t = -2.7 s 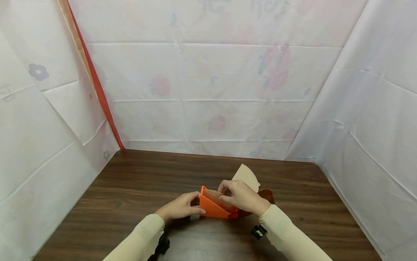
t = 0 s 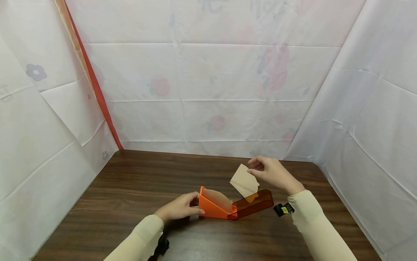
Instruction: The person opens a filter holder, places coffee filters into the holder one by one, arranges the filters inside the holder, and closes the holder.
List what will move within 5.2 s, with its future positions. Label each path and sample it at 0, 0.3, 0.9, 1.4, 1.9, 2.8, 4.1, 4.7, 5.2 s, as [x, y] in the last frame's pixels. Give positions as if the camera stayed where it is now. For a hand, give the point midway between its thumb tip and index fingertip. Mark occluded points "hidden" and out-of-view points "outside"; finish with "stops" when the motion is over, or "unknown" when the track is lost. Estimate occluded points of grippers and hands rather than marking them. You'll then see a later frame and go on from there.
right hand: [243, 169] [247, 168] [250, 171] [247, 174] [245, 174] [246, 176] [246, 180] [245, 179] [248, 177]

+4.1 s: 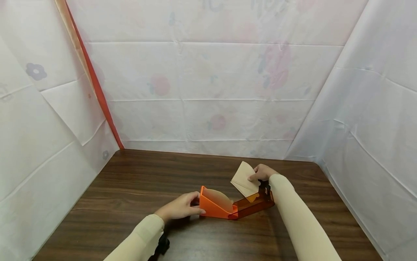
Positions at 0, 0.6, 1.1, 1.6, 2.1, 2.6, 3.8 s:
brown paper coffee filter: [245, 178] [245, 177] [246, 177] [246, 175] [248, 175] [248, 174] [248, 170]
right hand: [247, 180] [246, 179] [248, 176] [248, 175] [250, 173] [250, 172] [251, 166]

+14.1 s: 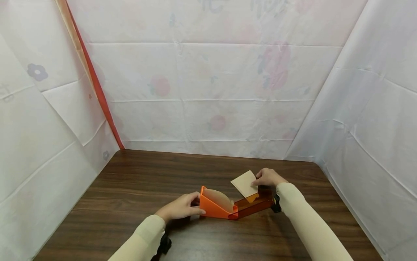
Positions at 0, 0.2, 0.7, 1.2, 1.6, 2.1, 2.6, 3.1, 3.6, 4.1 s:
right hand: [251, 184] [251, 183] [249, 184] [248, 185] [247, 186] [249, 185] [251, 184] [252, 181] [252, 179] [253, 176]

